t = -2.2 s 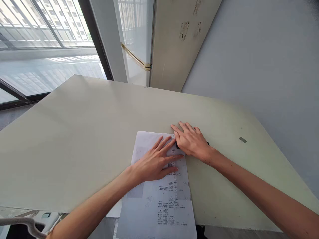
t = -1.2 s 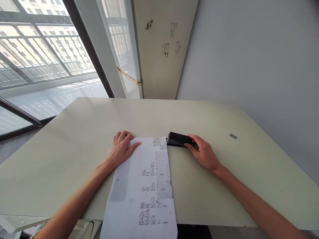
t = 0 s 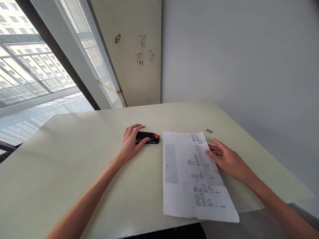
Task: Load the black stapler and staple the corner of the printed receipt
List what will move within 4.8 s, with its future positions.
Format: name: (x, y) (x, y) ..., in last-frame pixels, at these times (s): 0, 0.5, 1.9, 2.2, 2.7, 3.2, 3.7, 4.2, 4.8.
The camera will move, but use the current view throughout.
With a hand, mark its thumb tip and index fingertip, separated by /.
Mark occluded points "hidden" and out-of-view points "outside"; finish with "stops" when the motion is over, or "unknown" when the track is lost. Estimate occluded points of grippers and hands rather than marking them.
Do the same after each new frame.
black stapler: (148, 138) (142, 141) (138, 144) (139, 144) (138, 145) (139, 146) (142, 153) (142, 155) (142, 156)
printed paper receipt: (192, 171) (183, 156) (190, 149) stops
left hand: (147, 137)/(145, 128) (142, 141)/(141, 136) (130, 149)/(129, 149) (129, 148)/(128, 149) (129, 148)/(127, 149) (130, 150)/(128, 151) (134, 158)/(132, 156) (135, 161)/(129, 162) (135, 162)/(130, 162)
right hand: (207, 151)/(207, 139) (191, 166)/(186, 150) (149, 146)/(146, 141) (150, 146)/(148, 140) (151, 147)/(147, 141) (150, 148)/(148, 143) (147, 155)/(146, 152) (152, 147)/(148, 150) (152, 146)/(149, 151)

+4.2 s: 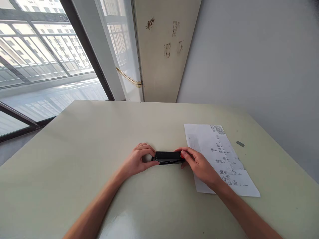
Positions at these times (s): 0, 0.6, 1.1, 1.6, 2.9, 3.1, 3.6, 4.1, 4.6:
black stapler: (168, 157) (168, 158) (168, 158) (167, 157) (154, 163) (164, 152) (159, 139) (135, 124) (139, 117)
left hand: (160, 163)/(154, 161) (160, 163)/(154, 162) (126, 132)/(132, 136) (127, 132)/(139, 137) (130, 138)/(134, 140) (127, 135)/(137, 135) (132, 137)/(141, 139) (129, 138)/(139, 137) (135, 138)/(146, 137)
right hand: (182, 151)/(175, 153) (182, 150)/(175, 153) (183, 150)/(176, 154) (166, 160)/(168, 158) (155, 160)/(153, 165) (165, 155)/(166, 152) (161, 142)/(162, 138) (137, 125)/(136, 121) (138, 150)/(139, 146)

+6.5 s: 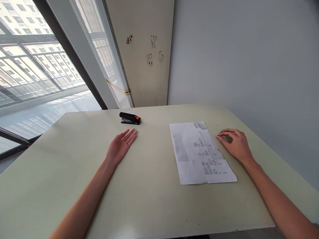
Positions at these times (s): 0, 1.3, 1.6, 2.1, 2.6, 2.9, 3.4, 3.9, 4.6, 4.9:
black stapler: (130, 119) (130, 119) (130, 119) (130, 119) (130, 119) (131, 118) (142, 121) (175, 146) (172, 148) (173, 147)
printed paper receipt: (197, 151) (148, 158) (137, 161) (129, 160) stops
gray staple strip: (219, 136) (129, 154) stops
left hand: (124, 134)/(128, 130) (145, 157)/(144, 147) (133, 160)/(133, 149) (110, 146)/(109, 141) (123, 123)/(118, 116) (130, 122)/(130, 116) (141, 123)/(138, 119) (176, 148)/(171, 144) (158, 154)/(157, 148) (160, 154)/(159, 148)
right hand: (219, 136)/(220, 137) (182, 143)/(181, 144) (181, 145)/(180, 147) (180, 145)/(179, 147) (180, 146)/(179, 148) (179, 144)/(177, 148) (181, 143)/(178, 146) (187, 135)/(186, 136) (184, 138)/(181, 141) (184, 139)/(180, 142)

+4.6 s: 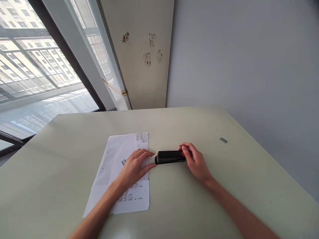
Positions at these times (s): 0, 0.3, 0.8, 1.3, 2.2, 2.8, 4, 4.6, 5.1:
black stapler: (170, 157) (171, 157) (171, 156) (172, 157) (173, 158) (174, 159) (174, 158) (174, 159) (172, 173)
gray staple strip: (124, 162) (124, 162) (124, 162) (124, 162) (125, 163) (128, 160) (149, 161) (151, 161) hidden
left hand: (155, 164)/(154, 157) (157, 163)/(156, 157) (161, 161)/(159, 158) (161, 160)/(159, 159) (122, 167)/(126, 161) (127, 161)/(128, 162) (148, 161)/(151, 159) (147, 163)/(148, 161) (160, 181)/(157, 177)
right hand: (183, 147)/(180, 149) (183, 148)/(179, 150) (183, 148)/(179, 153) (176, 160)/(174, 153) (178, 162)/(175, 155) (178, 162)/(176, 155) (178, 161)/(177, 155) (179, 162)/(177, 155) (174, 175)/(174, 169)

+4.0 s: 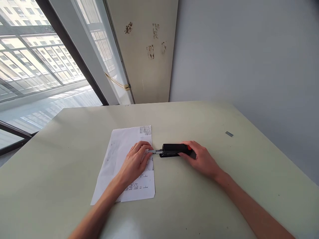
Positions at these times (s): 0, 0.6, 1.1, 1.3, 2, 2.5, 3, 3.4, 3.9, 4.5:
black stapler: (177, 150) (177, 151) (174, 164) (173, 165) (178, 151) (180, 148) (182, 148) (177, 149) (172, 149) (168, 148)
printed paper receipt: (128, 161) (128, 161) (128, 161) (128, 161) (130, 162) (136, 181) (143, 185) (146, 188) (143, 186) (145, 185)
left hand: (150, 152)/(153, 151) (149, 154)/(150, 152) (162, 171)/(159, 168) (162, 169)/(157, 167) (138, 128)/(134, 127) (146, 138)/(142, 141) (152, 144)/(149, 136) (161, 175)/(166, 158) (160, 176)/(165, 158) (163, 178)/(167, 159)
right hand: (181, 153)/(179, 147) (181, 153)/(179, 147) (177, 166)/(176, 160) (176, 167)/(175, 162) (179, 153)/(180, 149) (181, 152)/(183, 147) (184, 150)/(183, 146) (176, 136)/(173, 137) (162, 135)/(161, 138) (161, 138)/(159, 140)

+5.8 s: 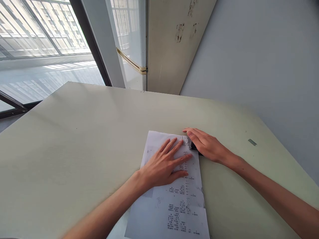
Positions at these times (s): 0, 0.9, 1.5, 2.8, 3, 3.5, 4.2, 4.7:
black stapler: (196, 145) (194, 147) (201, 147) (205, 137) (205, 137) (205, 137) (205, 157) (208, 159)
printed paper receipt: hidden (169, 181) (168, 185) (157, 165) (157, 164) (158, 164) (157, 168) (237, 173)
right hand: (190, 132)/(182, 134) (188, 134)/(182, 134) (198, 135)/(188, 132) (210, 141)/(206, 136) (209, 141)/(206, 135) (209, 141)/(206, 135) (207, 156)/(196, 148) (260, 152)/(245, 151)

